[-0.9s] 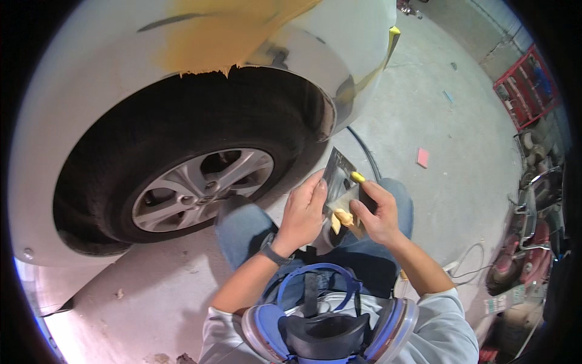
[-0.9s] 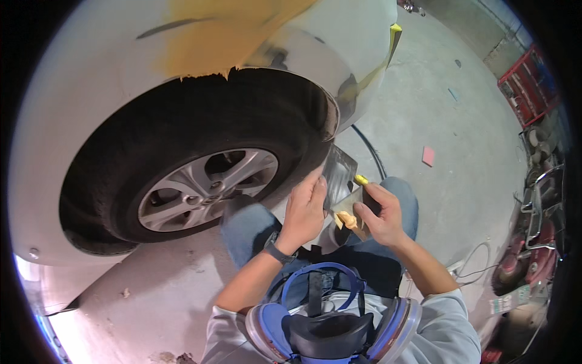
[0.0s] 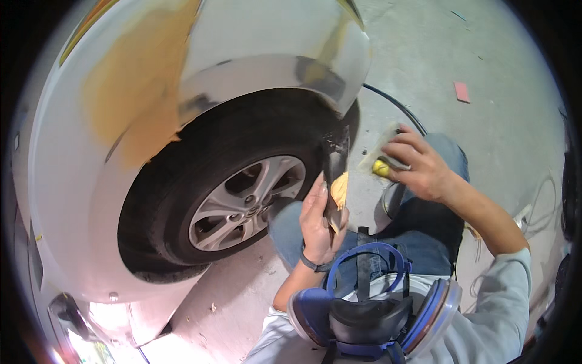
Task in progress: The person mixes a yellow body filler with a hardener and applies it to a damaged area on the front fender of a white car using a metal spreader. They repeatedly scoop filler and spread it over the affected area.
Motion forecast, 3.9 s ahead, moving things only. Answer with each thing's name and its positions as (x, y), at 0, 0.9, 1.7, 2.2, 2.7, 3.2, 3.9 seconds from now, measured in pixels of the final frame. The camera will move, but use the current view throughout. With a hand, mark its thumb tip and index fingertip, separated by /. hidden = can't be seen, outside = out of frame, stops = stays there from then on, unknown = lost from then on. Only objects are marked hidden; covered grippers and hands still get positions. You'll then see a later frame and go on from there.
dark steel spreader plate with yellow filler: (336, 179) (336, 188) (329, 172) (343, 165) (339, 168) (331, 171) (279, 186)
thin beige-grey filler spreader: (381, 151) (199, 128) (364, 173) (202, 153) (157, 160) (174, 149) (265, 148)
left hand: (323, 186)/(331, 167) (324, 185)/(333, 177) (315, 183)/(323, 166) (325, 173)/(334, 162) (320, 175)/(329, 162) (314, 179)/(323, 164) (266, 201)/(271, 177)
right hand: (397, 178)/(390, 167) (228, 123)/(221, 124) (384, 193)/(375, 185) (233, 174)/(201, 181) (168, 167)/(151, 178) (183, 155)/(173, 160) (287, 164)/(271, 172)

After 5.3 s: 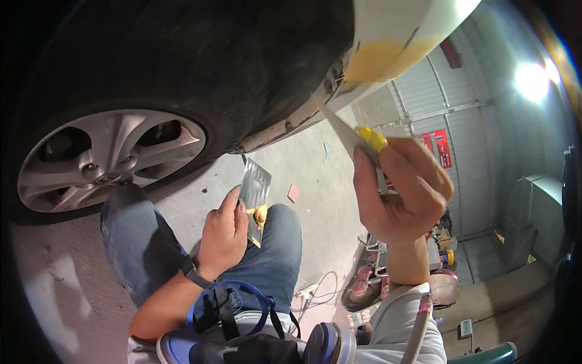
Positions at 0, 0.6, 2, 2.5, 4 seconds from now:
dark steel spreader plate with yellow filler: (255, 200) (259, 194) (287, 200) (276, 189) (319, 152)
thin beige-grey filler spreader: (349, 136) (270, 234) (272, 218) (292, 223) hidden
left hand: (242, 208)/(240, 188) (241, 190)/(243, 174) (287, 194)/(286, 189) (274, 203)/(260, 187) (327, 155)/(316, 141)
right hand: (361, 154)/(368, 146) (281, 224)/(275, 204) (282, 215)/(278, 203) (291, 252)/(297, 240) (316, 211)/(318, 203)

